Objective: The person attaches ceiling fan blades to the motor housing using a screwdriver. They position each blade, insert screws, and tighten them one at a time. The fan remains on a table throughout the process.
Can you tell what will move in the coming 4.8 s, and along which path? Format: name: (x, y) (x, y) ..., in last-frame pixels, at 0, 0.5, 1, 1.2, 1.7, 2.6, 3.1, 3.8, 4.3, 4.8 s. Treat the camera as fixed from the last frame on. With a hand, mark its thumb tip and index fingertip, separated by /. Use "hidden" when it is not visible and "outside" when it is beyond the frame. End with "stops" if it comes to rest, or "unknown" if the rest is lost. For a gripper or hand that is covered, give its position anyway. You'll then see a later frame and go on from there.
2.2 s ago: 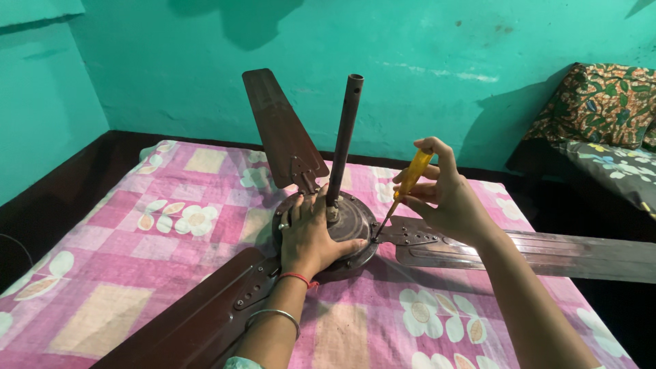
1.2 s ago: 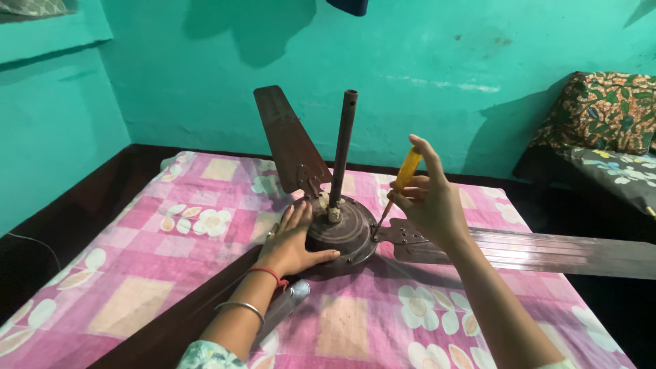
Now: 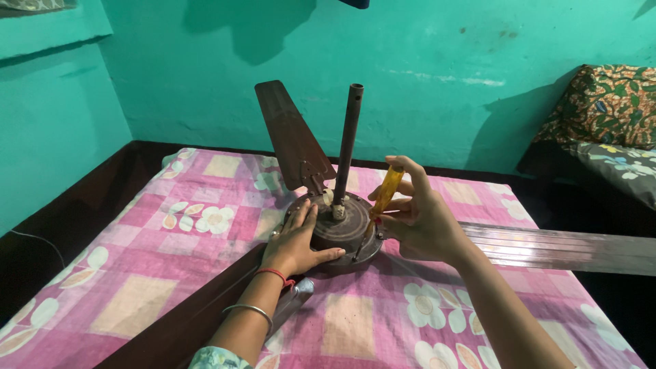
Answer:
yellow-handled screwdriver: (381, 203) (374, 201) (382, 202) (387, 187) (340, 194) (332, 191) (317, 200) (314, 179) (307, 179) (296, 181)
left hand: (341, 256)/(311, 204) (341, 256)/(311, 205) (339, 259)/(310, 205) (313, 278)/(287, 212) (305, 284)/(289, 226) (305, 284)/(294, 230) (305, 284)/(292, 228) stops
right hand: (378, 223)/(390, 160) (374, 214)/(379, 159) (381, 214)/(394, 156) (381, 205)/(402, 145) (334, 208)/(354, 147) (326, 207)/(344, 145) (318, 218)/(320, 155) (311, 186)/(325, 133) (301, 184)/(320, 129) (297, 189)/(297, 132)

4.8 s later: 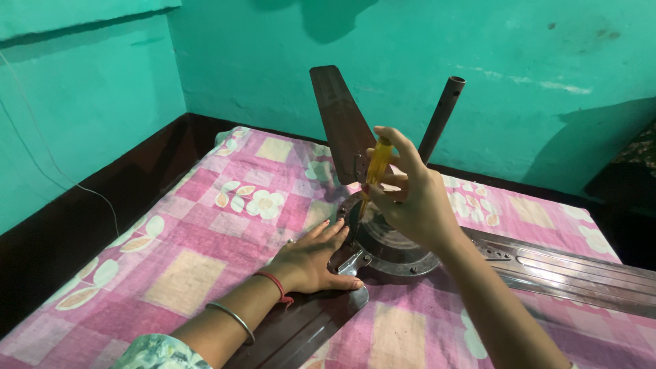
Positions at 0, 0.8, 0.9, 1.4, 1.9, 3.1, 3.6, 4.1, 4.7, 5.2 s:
yellow-handled screwdriver: (372, 180) (371, 171) (372, 166) (363, 152) (364, 152) (362, 143) (363, 146) (374, 153) (565, 123) (415, 130)
left hand: (358, 290)/(343, 224) (363, 288)/(337, 220) (362, 288)/(337, 221) (359, 289)/(337, 221) (359, 289)/(336, 222) (365, 268)/(335, 208) (364, 267)/(333, 207) (362, 266)/(334, 205) (384, 236)/(351, 183) (387, 238)/(353, 187)
right hand: (370, 189)/(382, 128) (371, 182)/(381, 122) (374, 175)/(382, 116) (365, 157)/(379, 106) (364, 156)/(382, 106) (358, 151)/(370, 101) (356, 152)/(374, 102) (367, 156)/(389, 107) (555, 128)/(654, 106) (410, 137)/(448, 96)

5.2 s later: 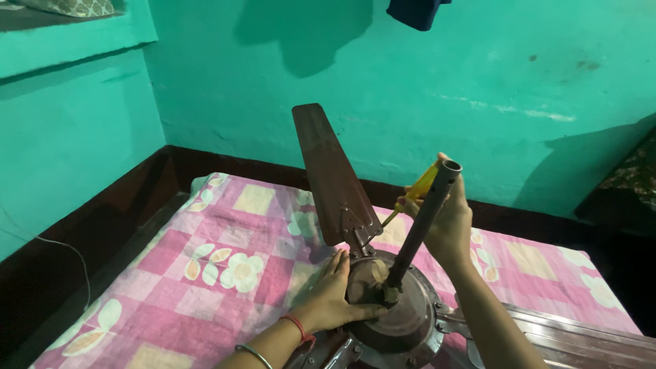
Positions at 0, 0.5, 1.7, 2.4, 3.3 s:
yellow-handled screwdriver: (410, 197) (488, 257) outside stops
brown three-blade ceiling fan: (387, 305) (386, 307) (398, 327) (408, 362) (408, 362)
left hand: (382, 315)/(341, 246) (381, 308)/(345, 250) outside/(329, 329) (366, 308)/(344, 363) (390, 289)/(381, 293)
right hand: (404, 200)/(445, 156) (492, 256)/(542, 234) outside (521, 300)/(506, 362) (505, 299)/(499, 361)

